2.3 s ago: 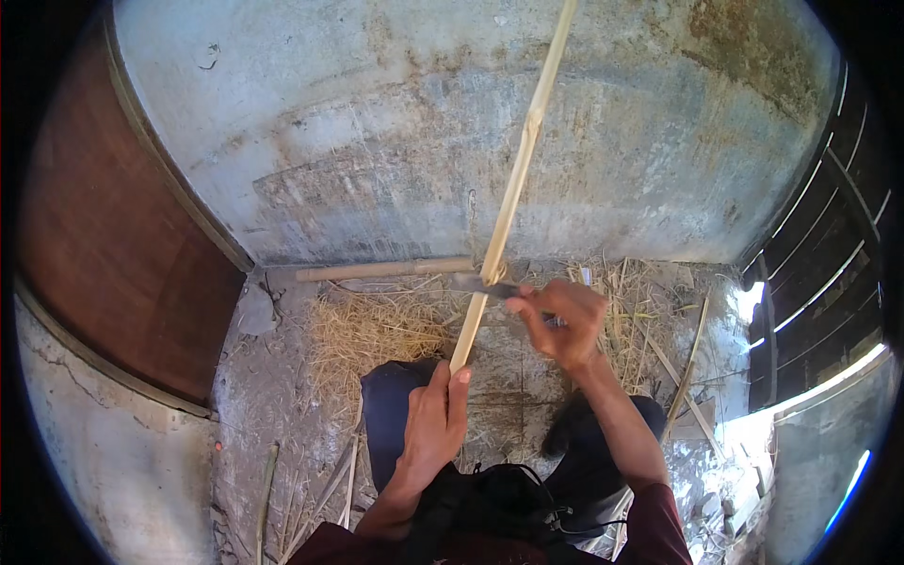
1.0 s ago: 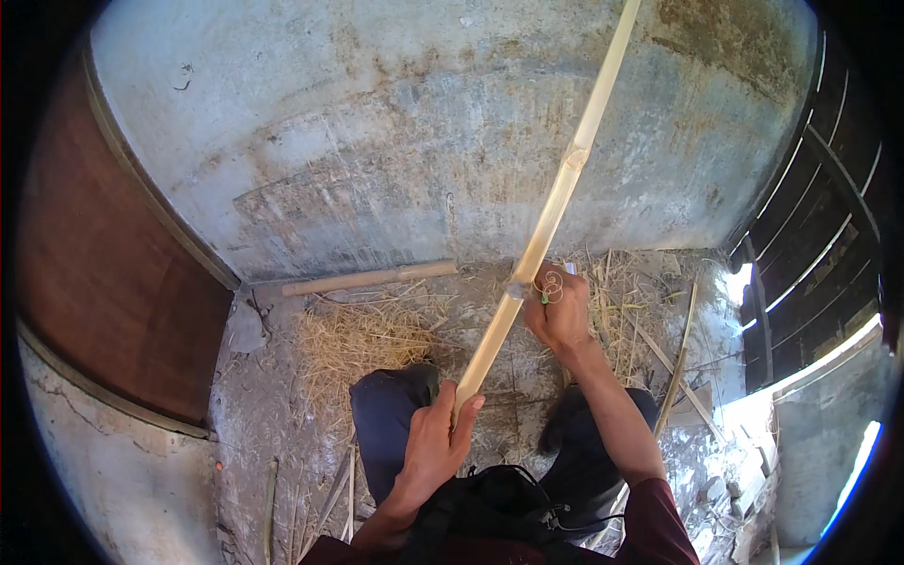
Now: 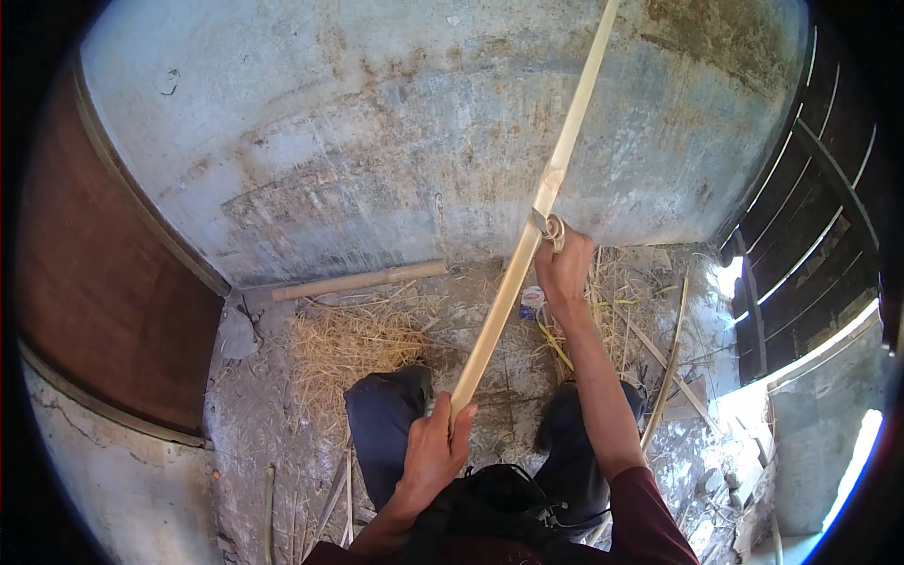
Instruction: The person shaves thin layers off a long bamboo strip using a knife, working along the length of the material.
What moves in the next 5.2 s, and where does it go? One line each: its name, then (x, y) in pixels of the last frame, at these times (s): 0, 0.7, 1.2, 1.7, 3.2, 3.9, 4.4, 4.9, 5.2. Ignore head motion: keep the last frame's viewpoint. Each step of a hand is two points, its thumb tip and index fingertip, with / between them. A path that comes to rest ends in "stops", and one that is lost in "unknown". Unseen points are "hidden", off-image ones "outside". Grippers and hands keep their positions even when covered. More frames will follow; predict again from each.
long bamboo strip: (520, 263) (509, 265) (528, 281) (508, 275) (481, 287) (473, 297) (472, 317) (463, 326) (458, 320)
green-handled knife: (545, 229) (536, 234) (560, 227) (545, 227) (502, 239) (486, 277) (493, 311) (487, 312) (479, 309)
left hand: (470, 409)/(451, 397) (460, 405)/(443, 403) (475, 418)/(458, 415) (457, 410)/(443, 414) (436, 419)/(425, 412) (481, 311)/(483, 334) (473, 333)/(473, 355) (461, 335)/(455, 367) (457, 334)/(452, 350)
right hand: (540, 240)/(537, 238) (527, 235)/(525, 231) (556, 220)/(562, 226) (533, 231)/(539, 234) (511, 260)/(516, 205) (490, 290)/(498, 266) (487, 347)/(492, 336) (483, 332)/(482, 327) (480, 327)/(484, 322)

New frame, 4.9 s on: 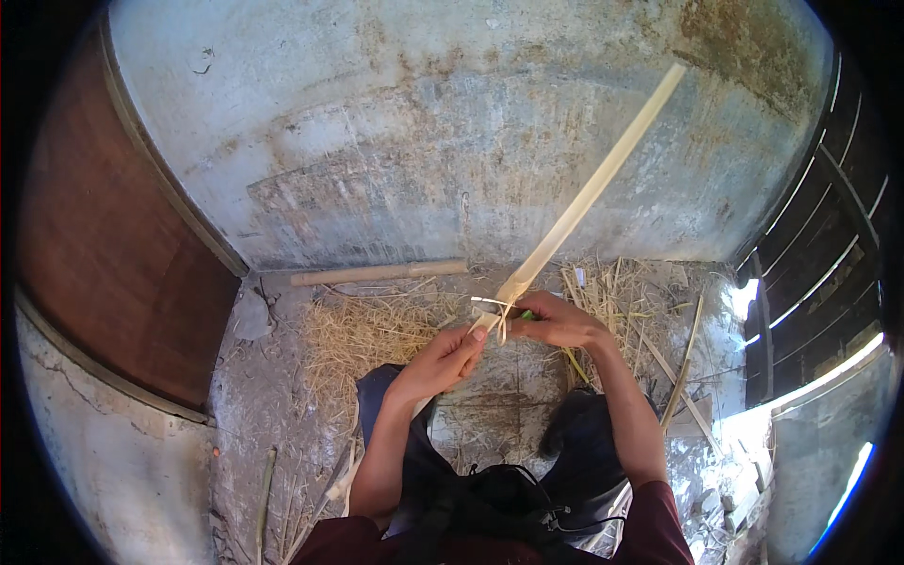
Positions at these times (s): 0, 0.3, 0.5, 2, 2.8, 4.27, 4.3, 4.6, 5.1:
long bamboo strip: (486, 322) (480, 316) (478, 314) (483, 314) (482, 313) (484, 314) (482, 314) (476, 317) (453, 315)
green-handled knife: (508, 311) (501, 306) (505, 304) (504, 305) (506, 298) (495, 297) (495, 297) (505, 296) (565, 240)
left hand: (483, 330)/(474, 361) (478, 329)/(472, 346) (480, 324)/(471, 336) (480, 329)/(471, 359) (484, 329)/(472, 341) (475, 333)/(459, 369) (476, 333)/(459, 369) (475, 334)/(458, 350) (450, 338)/(436, 354)
right hand: (504, 329)/(503, 325) (501, 324)/(505, 320) (500, 322)/(507, 322) (506, 315)/(522, 335) (515, 311)/(522, 316) (507, 313)/(514, 328) (506, 314)/(512, 326) (514, 304)/(518, 305) (536, 262)/(536, 262)

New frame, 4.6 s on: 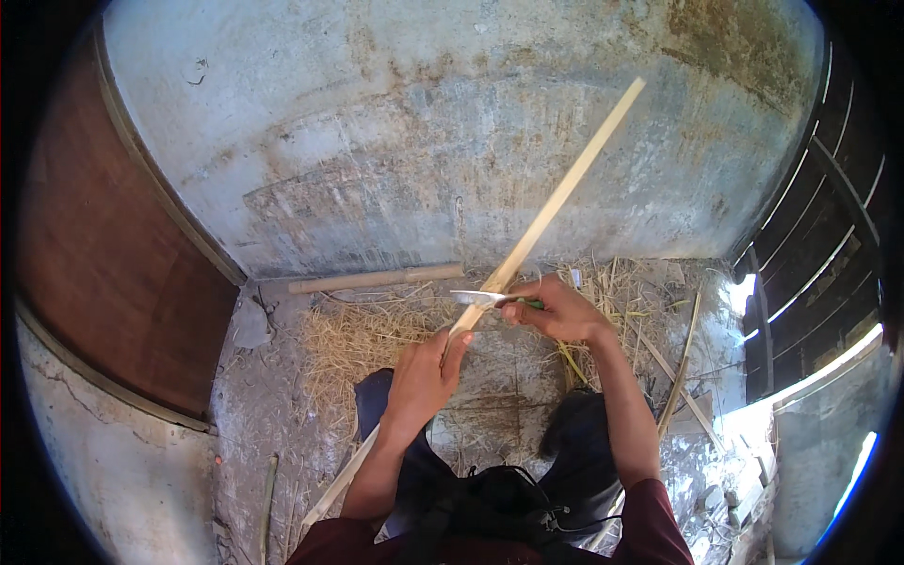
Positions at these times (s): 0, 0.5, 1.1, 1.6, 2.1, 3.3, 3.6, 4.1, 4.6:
long bamboo strip: (469, 319) (447, 319) (456, 329) (461, 333) (462, 337) (430, 335) (446, 342) (460, 354) (462, 341)
green-handled knife: (497, 298) (555, 241) (489, 287) (507, 292) (519, 292) (571, 276) (578, 237) (557, 247) (540, 253)
left hand: (468, 336)/(452, 353) (445, 341)/(432, 357) (454, 344)/(441, 359) (454, 355)/(438, 379) (448, 361)/(436, 388) (426, 357)/(423, 384) (443, 365)/(440, 379) (459, 382)/(450, 382) (472, 338)/(478, 348)
right hand: (506, 306)/(510, 307) (528, 264)/(528, 264) (483, 315)/(489, 322) (494, 323)/(491, 326) (501, 335)/(494, 339) (579, 297)/(578, 267) (554, 259)/(552, 246) (518, 271)/(511, 268) (506, 284)/(506, 271)

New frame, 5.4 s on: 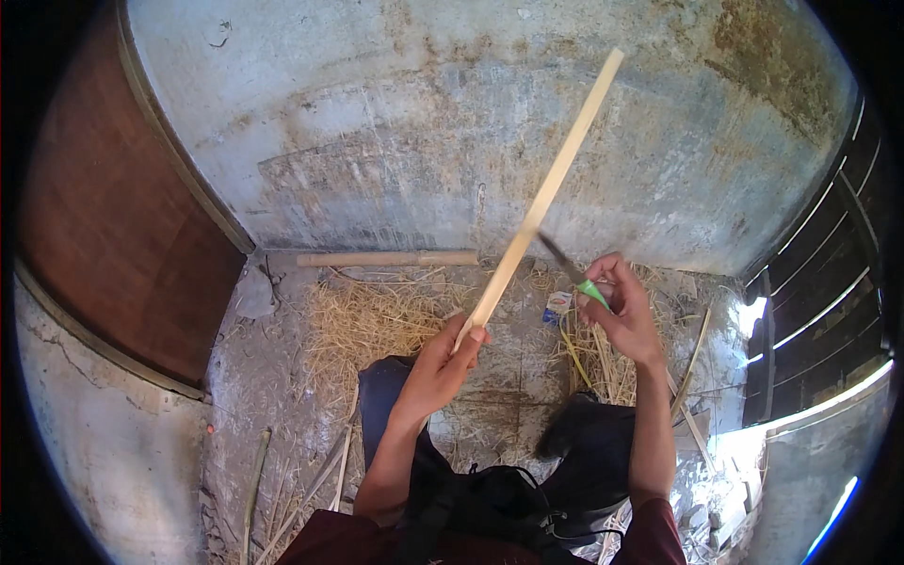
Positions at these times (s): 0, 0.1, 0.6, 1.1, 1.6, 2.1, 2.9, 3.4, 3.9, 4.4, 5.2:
long bamboo strip: (466, 336) (466, 345) (471, 345) (466, 348) (464, 341) (467, 338) (468, 354) (471, 351) (470, 350) (466, 352) (478, 358)
green-handled knife: (572, 271) (562, 295) (490, 330) (483, 332) (482, 325) (495, 320) (547, 275) (498, 321) (486, 325) (485, 321) (560, 257)
left hand: (479, 329)/(486, 341) (488, 338)/(492, 340) (489, 342)/(490, 347) (482, 338)/(482, 341) (480, 329)/(473, 331) (488, 336)/(470, 333) (477, 370)/(464, 363) (472, 354)/(476, 365) (469, 352)/(473, 361) (466, 354)/(463, 365) (460, 386)/(456, 390)
right hand: (583, 301)/(590, 281) (566, 309)/(573, 292) (505, 348)/(512, 328) (498, 354)/(503, 344) (498, 343)/(500, 337) (506, 332)/(510, 326) (558, 287)/(568, 280) (509, 334)/(518, 323) (495, 339)/(505, 334) (496, 335)/(507, 329) (567, 264)/(573, 267)

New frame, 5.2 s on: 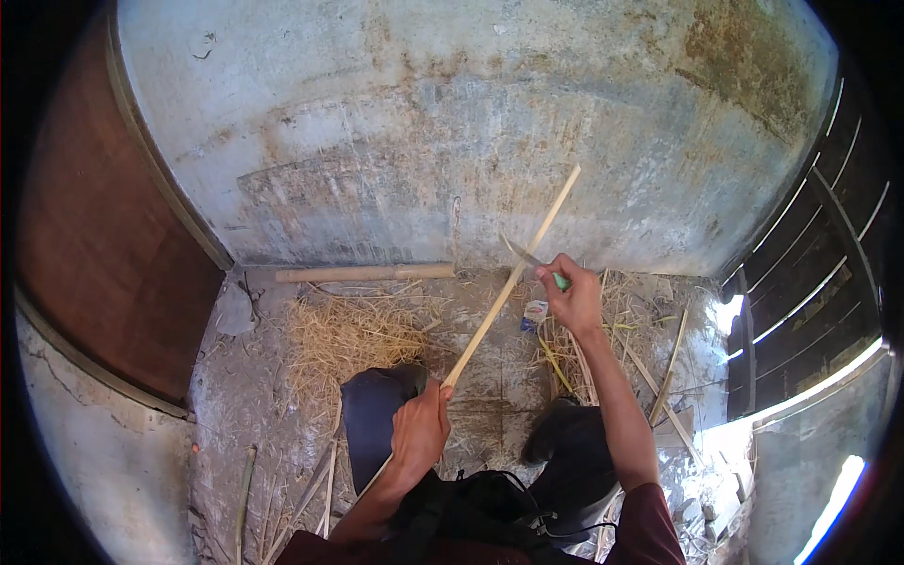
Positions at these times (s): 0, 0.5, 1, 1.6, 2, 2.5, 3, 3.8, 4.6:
long bamboo strip: (460, 364) (455, 399) (385, 385) (449, 326) (464, 308) (457, 326) (454, 333) (453, 329) (459, 345)
green-handled knife: (535, 264) (584, 249) (604, 282) (597, 224) (517, 273) (477, 309) (472, 312) (490, 293) (565, 255)
left hand: (444, 393)/(440, 396) (419, 443)/(412, 444) (372, 409)/(371, 417) (452, 303)/(465, 331) (487, 301)/(485, 315) (470, 316)/(478, 331) (475, 332)/(475, 327) (477, 338)/(465, 349) (466, 350)/(456, 371)
right hand: (543, 271)/(549, 273) (587, 252)/(595, 258) (603, 284)/(608, 280) (596, 250)/(606, 237) (522, 285)/(531, 277) (486, 317)/(492, 312) (480, 319)/(488, 317) (496, 301)/(505, 301) (543, 265)/(558, 252)

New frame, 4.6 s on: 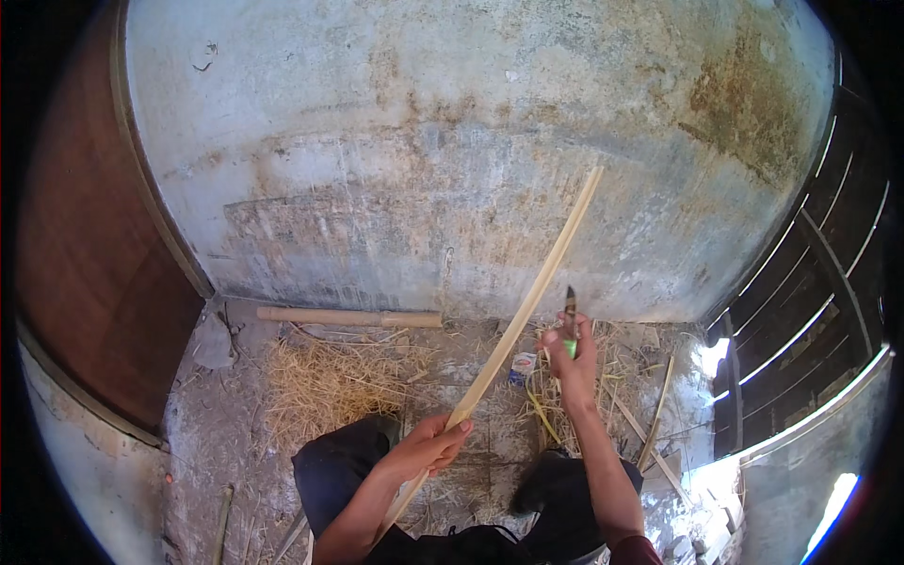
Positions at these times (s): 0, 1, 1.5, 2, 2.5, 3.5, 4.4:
long bamboo strip: (459, 415) (482, 390) (454, 395) stops
green-handled knife: (569, 322) (551, 349) (489, 380) (480, 386) stops
left hand: (467, 421)/(455, 440) (492, 392)/(495, 396) (472, 395)/(470, 384) (472, 391)/(474, 394) (471, 393)/(475, 399) (473, 390)/(479, 397) (468, 385)/(470, 402)
right hand: (546, 333)/(561, 318) (546, 355)/(550, 340) (493, 390)/(498, 377) (484, 397)/(489, 387) (481, 403)/(488, 395) stops

